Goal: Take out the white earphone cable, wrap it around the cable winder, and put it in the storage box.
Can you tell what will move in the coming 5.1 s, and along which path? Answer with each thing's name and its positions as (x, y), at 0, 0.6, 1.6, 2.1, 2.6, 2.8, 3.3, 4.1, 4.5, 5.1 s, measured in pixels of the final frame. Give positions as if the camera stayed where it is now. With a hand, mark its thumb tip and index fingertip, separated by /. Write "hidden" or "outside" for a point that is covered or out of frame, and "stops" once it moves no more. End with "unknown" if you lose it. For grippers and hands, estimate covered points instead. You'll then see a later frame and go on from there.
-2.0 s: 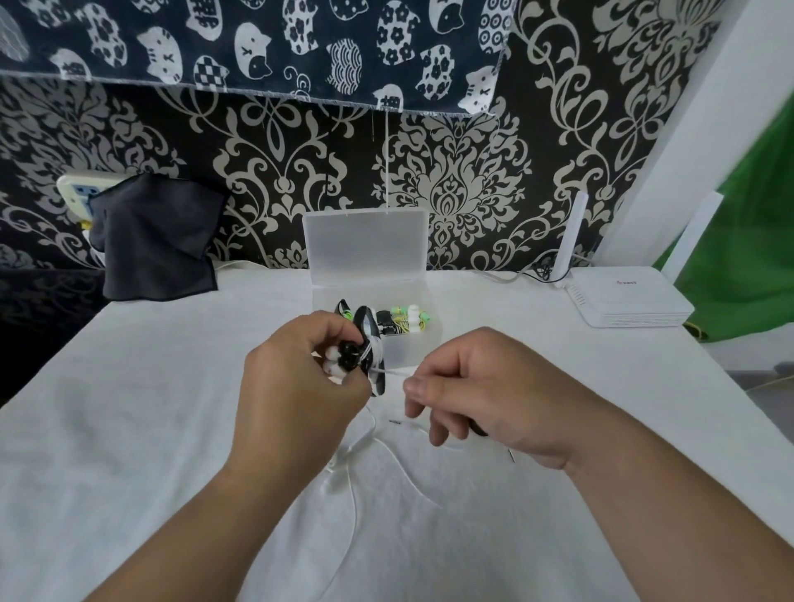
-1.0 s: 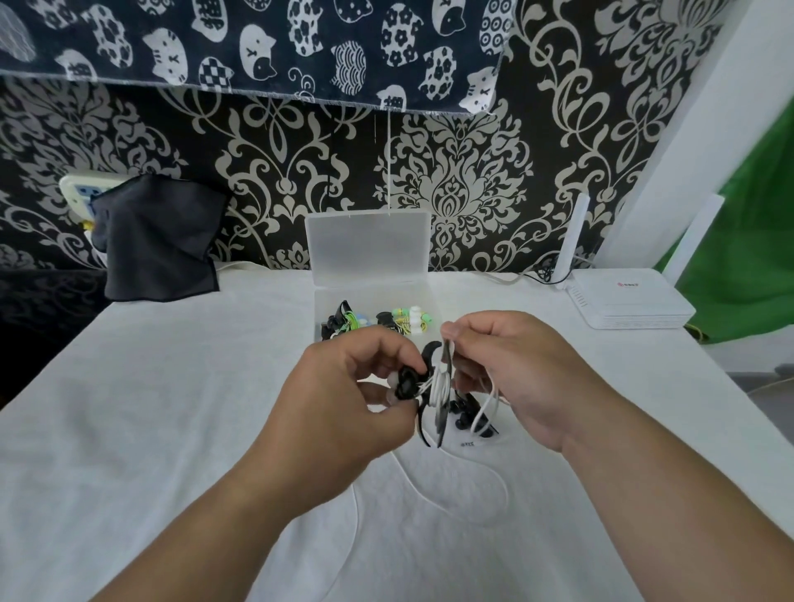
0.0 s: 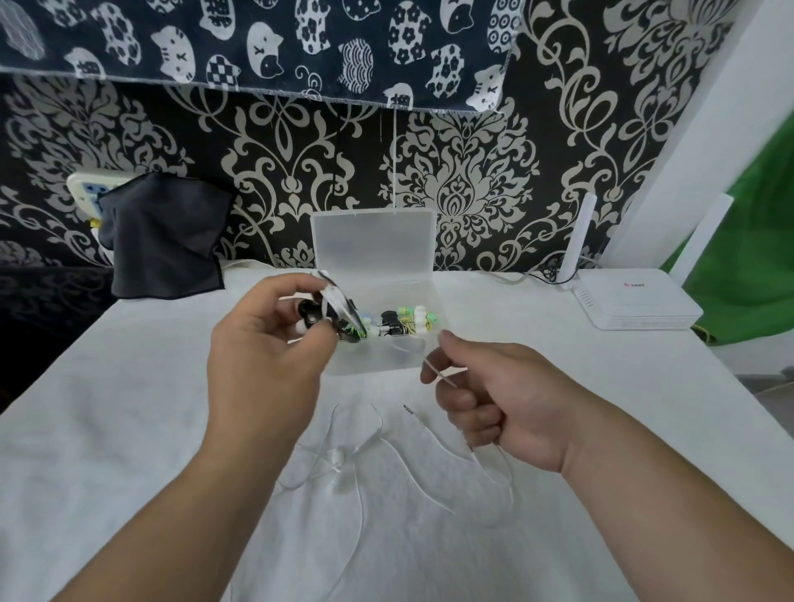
black cable winder: (333, 309) (365, 315) (391, 363) (437, 391) (422, 364) (397, 349) (405, 377) (436, 390) (419, 358) (369, 343)
white earphone cable: (340, 307) (371, 310) (401, 363) (448, 381) (430, 356) (406, 347) (414, 375) (448, 386) (429, 355) (378, 344)
left hand: (332, 325)/(338, 287) (368, 334)/(374, 293) (378, 377)/(415, 339) (423, 403)/(443, 358) (406, 379)/(438, 329) (382, 369)/(416, 323) (384, 387)/(434, 340) (421, 404)/(453, 343) (414, 374)/(425, 319) (358, 357)/(376, 319)
right hand: (432, 342)/(429, 379) (547, 289)/(530, 296) (422, 362)/(414, 399) (446, 330)/(450, 354) (412, 378)/(424, 395) (401, 384)/(404, 429) (446, 325)/(443, 367) (434, 333)/(445, 359) (417, 356)/(430, 374) (399, 389)/(396, 423)

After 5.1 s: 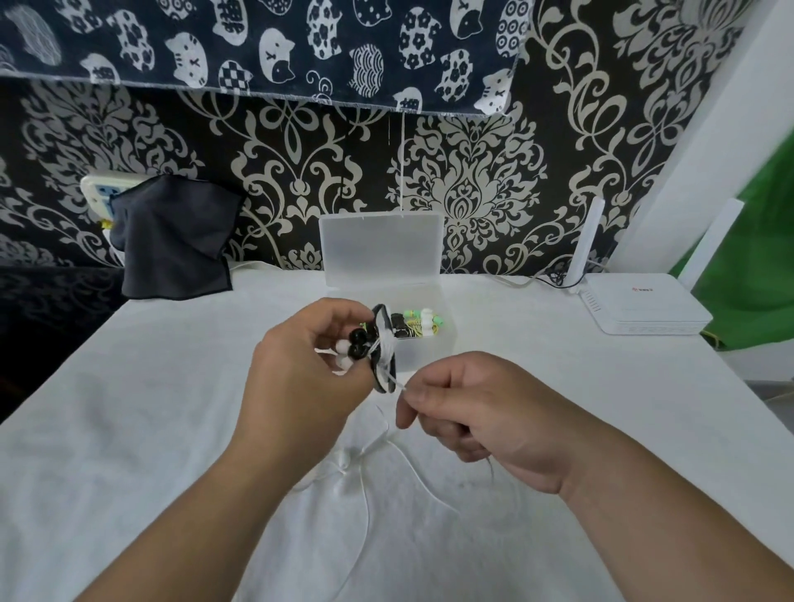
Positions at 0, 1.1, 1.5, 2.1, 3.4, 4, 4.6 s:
black cable winder: (377, 346) (430, 366) (379, 341) (409, 373) (384, 337) (402, 344) (386, 343)
white earphone cable: (386, 348) (438, 363) (387, 339) (417, 373) (391, 334) (398, 359) (410, 341)
left hand: (366, 360)/(385, 323) (419, 382)/(424, 333) (369, 356)/(380, 322) (389, 384)/(416, 357) (376, 358)/(372, 326) (398, 368)/(410, 356) (399, 353)/(414, 332)
right hand: (407, 392)/(404, 426) (421, 370)/(437, 392) (409, 395)/(405, 436) (448, 341)/(444, 375) (401, 385)/(378, 397) (421, 359)/(404, 381) (422, 352)/(410, 379)

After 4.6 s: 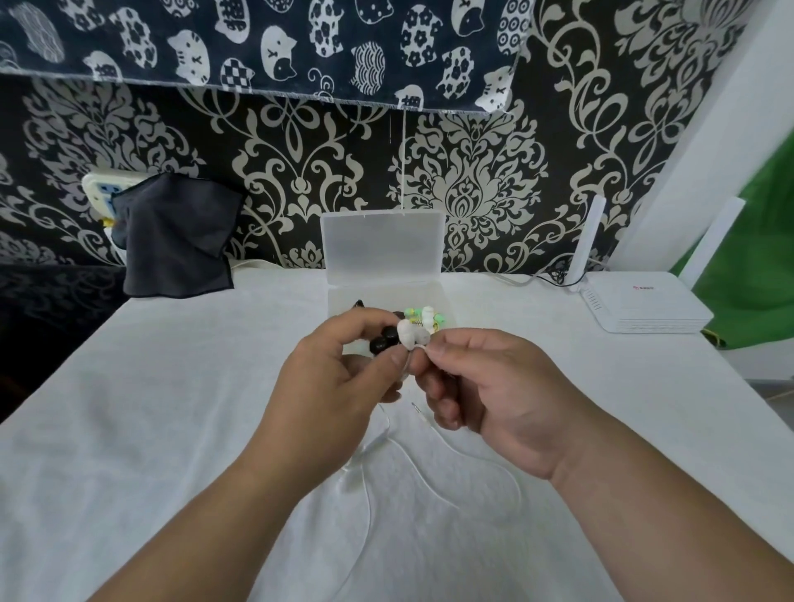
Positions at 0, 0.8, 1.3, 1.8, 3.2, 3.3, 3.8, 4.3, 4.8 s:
black cable winder: (388, 340) (386, 372) (375, 357) (387, 369) (383, 353) (395, 345) (391, 367) (394, 381) (362, 373)
white earphone cable: (412, 338) (417, 369) (406, 351) (418, 367) (402, 336) (406, 333) (398, 348) (402, 368) (367, 358)
left hand: (400, 350)/(416, 329) (401, 375)/(410, 374) (395, 359)/(404, 360) (403, 365)/(417, 371) (403, 351)/(400, 334) (395, 343)/(398, 336) (378, 363)/(389, 350) (378, 383)/(376, 374) (354, 376)/(354, 361)
right hand: (424, 349)/(412, 375) (436, 347)/(431, 349) (419, 343)/(417, 354) (423, 346)/(423, 348) (405, 347)/(403, 343) (405, 348)/(406, 342) (398, 373)/(407, 361) (396, 396)/(426, 378) (368, 377)/(366, 373)

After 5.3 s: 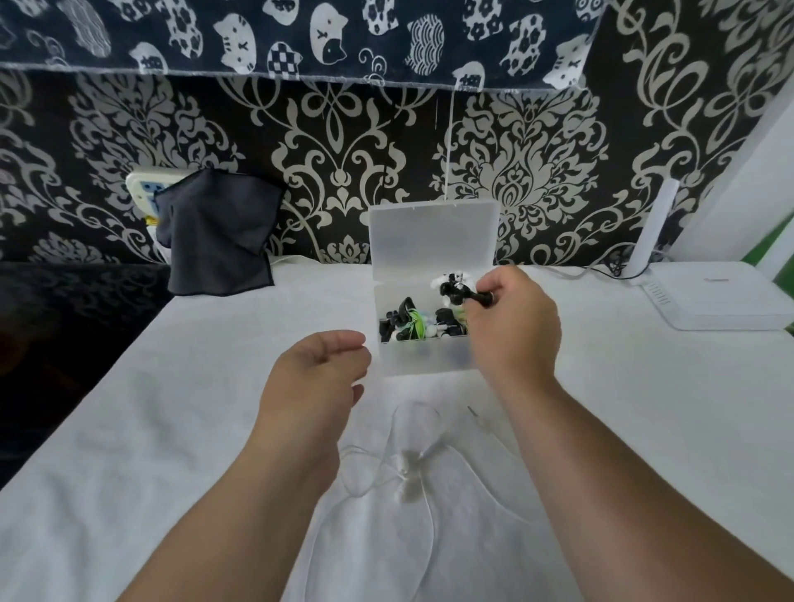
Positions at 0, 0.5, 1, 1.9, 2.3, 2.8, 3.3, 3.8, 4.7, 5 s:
black cable winder: (464, 293) (439, 315) (453, 314) stops
white earphone cable: (452, 285) (438, 311) (456, 314) stops
black cable winder: (568, 437) (568, 437) (568, 437) (568, 437) (568, 437) (568, 437) (545, 413) (500, 341) (500, 375) (501, 378)
white earphone cable: (412, 468) (412, 468) (405, 475) (451, 351) (424, 361) (492, 412) (496, 371) (497, 356) (516, 371) (515, 373)
left hand: (362, 359)/(365, 340) (346, 350)/(346, 329) (357, 434)/(368, 432) (434, 365)/(437, 373) (333, 325)/(331, 333) (532, 380)/(518, 392) (484, 360)/(498, 390) (488, 362)/(487, 380) (504, 391)/(508, 346) (517, 394)/(503, 342)
right hand: (469, 299)/(474, 291) (453, 327)/(442, 342) (448, 453)/(431, 422) (487, 372)/(477, 346) (532, 388)/(538, 402) (525, 430)/(498, 406) (550, 437)/(581, 437) (511, 362)/(516, 365) (496, 389)/(491, 386) (497, 381)/(494, 396)

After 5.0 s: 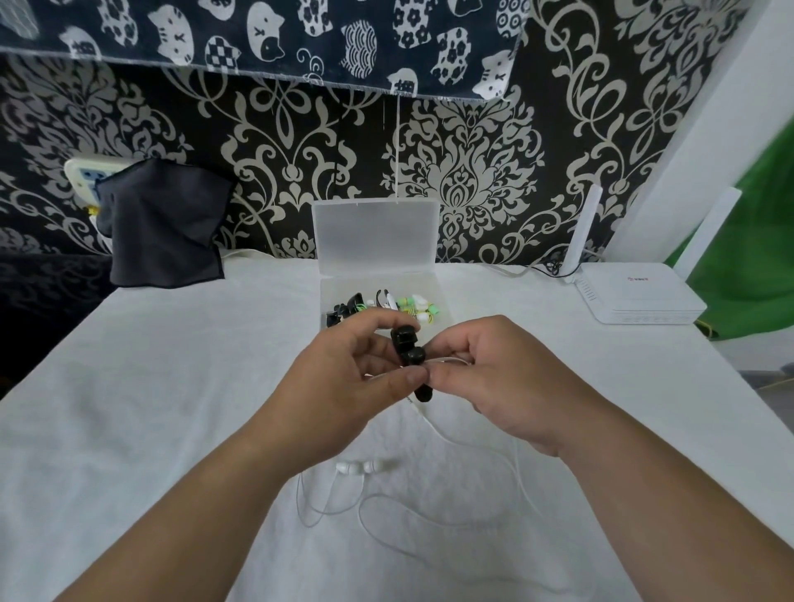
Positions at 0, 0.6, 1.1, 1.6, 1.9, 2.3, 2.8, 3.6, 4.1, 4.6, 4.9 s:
black cable winder: (413, 360) (365, 338) (374, 347) (390, 365) (403, 359) (397, 347) (393, 353) (417, 371) (418, 360) (386, 320) (372, 318)
white earphone cable: (444, 360) (463, 298) (469, 365) (419, 357) (428, 338) (418, 336) (417, 338) (438, 333) (436, 328) (399, 354) (381, 356)
left hand: (427, 375)/(423, 329) (357, 319)/(384, 319) (373, 335)/(389, 324) (397, 349)/(410, 337) (394, 352)/(418, 329) (380, 346)/(411, 308) (391, 358)/(394, 322) (407, 372)/(408, 348) (414, 361)/(415, 336) (375, 318)/(377, 296) (357, 311)/(360, 293)
right hand: (416, 364)/(414, 379) (530, 295)/(521, 310) (550, 332)/(539, 333) (428, 343)/(430, 359) (427, 317)/(421, 337) (427, 318)/(430, 344) (419, 322)/(423, 347) (444, 307)/(445, 331) (441, 306)/(436, 323) (396, 350)/(400, 375) (372, 372)/(366, 408)

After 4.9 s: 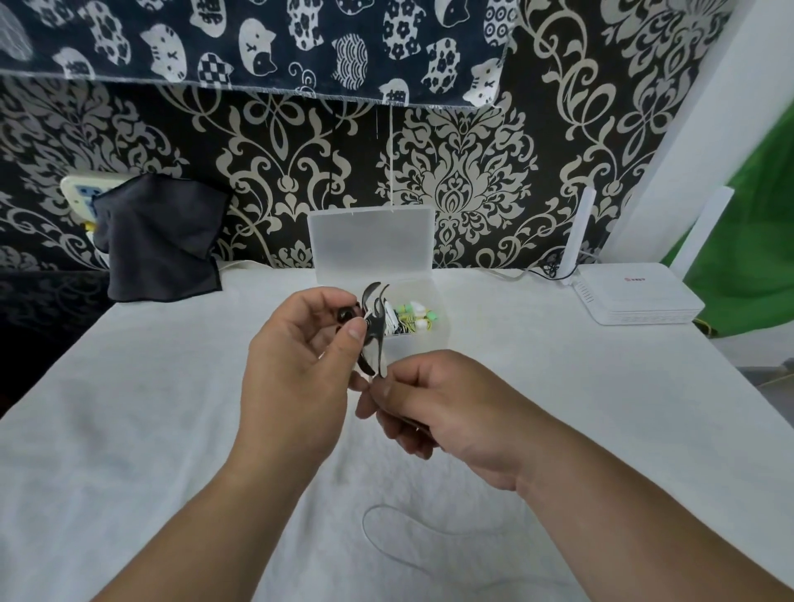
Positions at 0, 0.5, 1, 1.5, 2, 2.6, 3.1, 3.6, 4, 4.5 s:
black cable winder: (370, 328) (403, 361) (418, 372) (370, 332) (403, 368) (421, 368) (370, 342) (414, 375) (409, 348) (362, 334)
white earphone cable: (380, 366) (422, 337) (430, 343) (383, 370) (426, 342) (431, 368) (386, 356) (427, 356) (419, 359) (374, 350)
left hand: (354, 321)/(357, 303) (395, 356)/(404, 334) (409, 368)/(417, 345) (360, 335)/(358, 315) (395, 365)/(406, 346) (421, 370)/(424, 349) (364, 343)/(367, 325) (404, 372)/(416, 356) (414, 359)/(408, 334) (353, 332)/(355, 317)
right hand: (371, 382)/(365, 419) (437, 308)/(434, 338) (438, 306)/(441, 331) (387, 380)/(379, 421) (439, 314)/(441, 342) (429, 373)/(423, 372) (397, 365)/(397, 400) (444, 311)/(445, 337) (413, 353)/(420, 375) (374, 392)/(368, 430)

